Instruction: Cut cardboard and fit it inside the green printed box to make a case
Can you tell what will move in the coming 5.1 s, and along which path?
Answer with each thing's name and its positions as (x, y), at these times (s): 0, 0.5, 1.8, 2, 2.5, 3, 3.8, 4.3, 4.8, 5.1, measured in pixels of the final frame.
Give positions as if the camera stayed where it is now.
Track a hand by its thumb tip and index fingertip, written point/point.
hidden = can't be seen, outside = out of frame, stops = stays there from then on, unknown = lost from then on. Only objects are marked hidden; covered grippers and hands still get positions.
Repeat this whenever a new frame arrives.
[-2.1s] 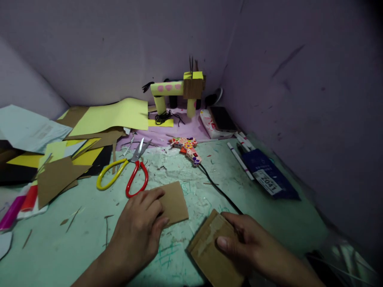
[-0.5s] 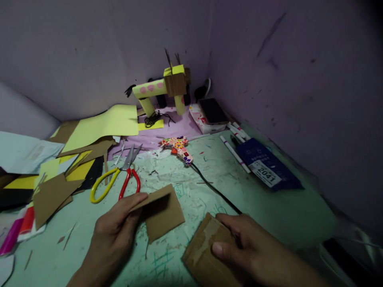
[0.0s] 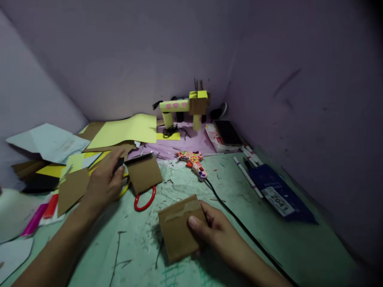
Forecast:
green printed box with brown reverse side: (182, 228) (166, 211) (170, 218) (171, 216) (169, 230) (170, 243) (180, 230) (179, 222) (178, 213) (174, 214)
left hand: (122, 160)/(130, 153) (158, 202)/(163, 205) (151, 223)/(159, 179) (153, 222)/(167, 207) (151, 211)/(163, 189) (153, 217)/(165, 203) (158, 205)/(167, 204) (166, 210)/(169, 205) (177, 207)/(174, 197) (176, 206)/(174, 199)
right hand: (187, 218)/(182, 215) (170, 203)/(167, 198) (177, 202)/(174, 183) (178, 206)/(181, 173) (199, 257)/(194, 258) (214, 283)/(194, 271) (181, 215)/(185, 198) (190, 199)/(176, 207) (182, 204)/(179, 197) (171, 226)/(175, 204)

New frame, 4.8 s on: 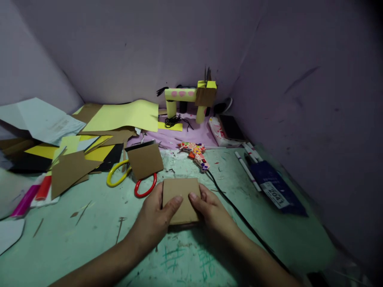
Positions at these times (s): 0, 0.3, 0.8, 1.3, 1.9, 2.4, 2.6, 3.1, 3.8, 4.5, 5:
green printed box with brown reverse side: (181, 201) (178, 202) (181, 192) (178, 189) (170, 182) (173, 181) (187, 195) (188, 202) (192, 199) (187, 206) (182, 217)
left hand: (182, 195)/(177, 186) (181, 194)/(176, 188) (185, 198)/(180, 186) (181, 196)/(173, 188) (174, 189)/(166, 179) (177, 191)/(169, 174) (190, 207)/(185, 183) (183, 210)/(187, 189) (184, 195)/(183, 188) (180, 202)/(172, 185) (174, 209)/(173, 217)
right hand: (188, 192)/(183, 185) (176, 212)/(178, 192) (181, 198)/(182, 185) (179, 202)/(184, 217) (193, 181)/(189, 218) (193, 185)/(190, 211) (196, 184)/(189, 188) (195, 189)/(186, 187) (205, 240)/(184, 173) (193, 203)/(191, 211) (202, 203)/(182, 208)

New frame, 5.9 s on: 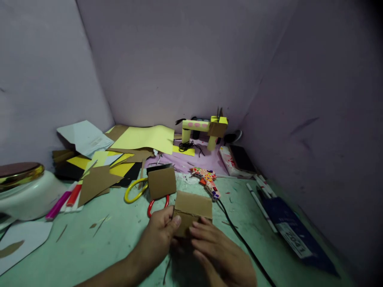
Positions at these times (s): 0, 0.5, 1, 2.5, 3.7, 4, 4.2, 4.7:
green printed box with brown reverse side: (193, 214) (194, 220) (200, 241) (204, 251) (187, 276) (198, 272) (198, 245) (184, 233)
left hand: (190, 216)/(192, 218) (190, 216)/(189, 221) (191, 231)/(193, 214) (172, 234)/(179, 247) (164, 246)/(178, 255) (173, 246)/(179, 257) (177, 238)/(178, 245) (172, 257)/(179, 240)

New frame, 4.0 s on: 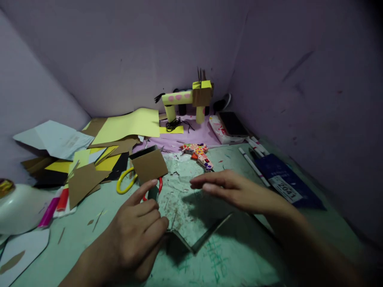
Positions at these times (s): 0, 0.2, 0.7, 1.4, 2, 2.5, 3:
green printed box with brown reverse side: (191, 241) (189, 218) (180, 208) (182, 210) stops
colorful patterned hot glue gun: (197, 153) (197, 153) (197, 153) (197, 153) (197, 153) (209, 134) (280, 191)
left hand: (163, 225)/(171, 233) (165, 217)/(169, 222) (169, 232)/(175, 215) (167, 225)/(181, 208) (166, 227)/(182, 206) (165, 228)/(181, 205) (122, 225)/(153, 208)
right hand: (201, 194)/(190, 184) (201, 238)/(189, 198) (199, 230)/(191, 222) (203, 236)/(191, 223) (207, 161)/(212, 163) (205, 155)/(209, 153) (255, 208)/(245, 201)

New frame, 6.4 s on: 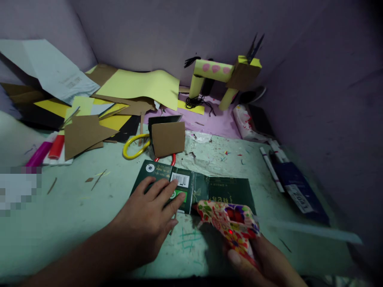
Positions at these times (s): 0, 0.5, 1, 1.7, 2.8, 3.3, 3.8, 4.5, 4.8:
colorful patterned hot glue gun: hidden hidden (229, 211) (270, 169) (228, 143) stops
left hand: (178, 217)/(186, 195) (179, 217)/(186, 196) (179, 218)/(186, 197) (177, 216)/(185, 197) (170, 205)/(184, 190) (179, 201)/(183, 189) (178, 204)/(184, 192) (171, 207)/(186, 198) (165, 211)/(183, 200)

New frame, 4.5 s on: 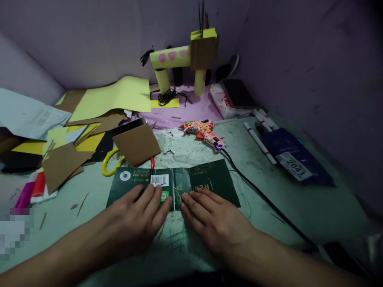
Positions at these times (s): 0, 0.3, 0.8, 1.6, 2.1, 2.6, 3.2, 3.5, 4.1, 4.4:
left hand: (153, 214)/(170, 200) (147, 220)/(167, 203) (152, 219)/(168, 203) (156, 217)/(172, 202) (159, 221)/(171, 200) (171, 225)/(174, 201) (160, 231)/(175, 208) (158, 228)/(175, 209) (162, 226)/(169, 217) (165, 224)/(173, 213)

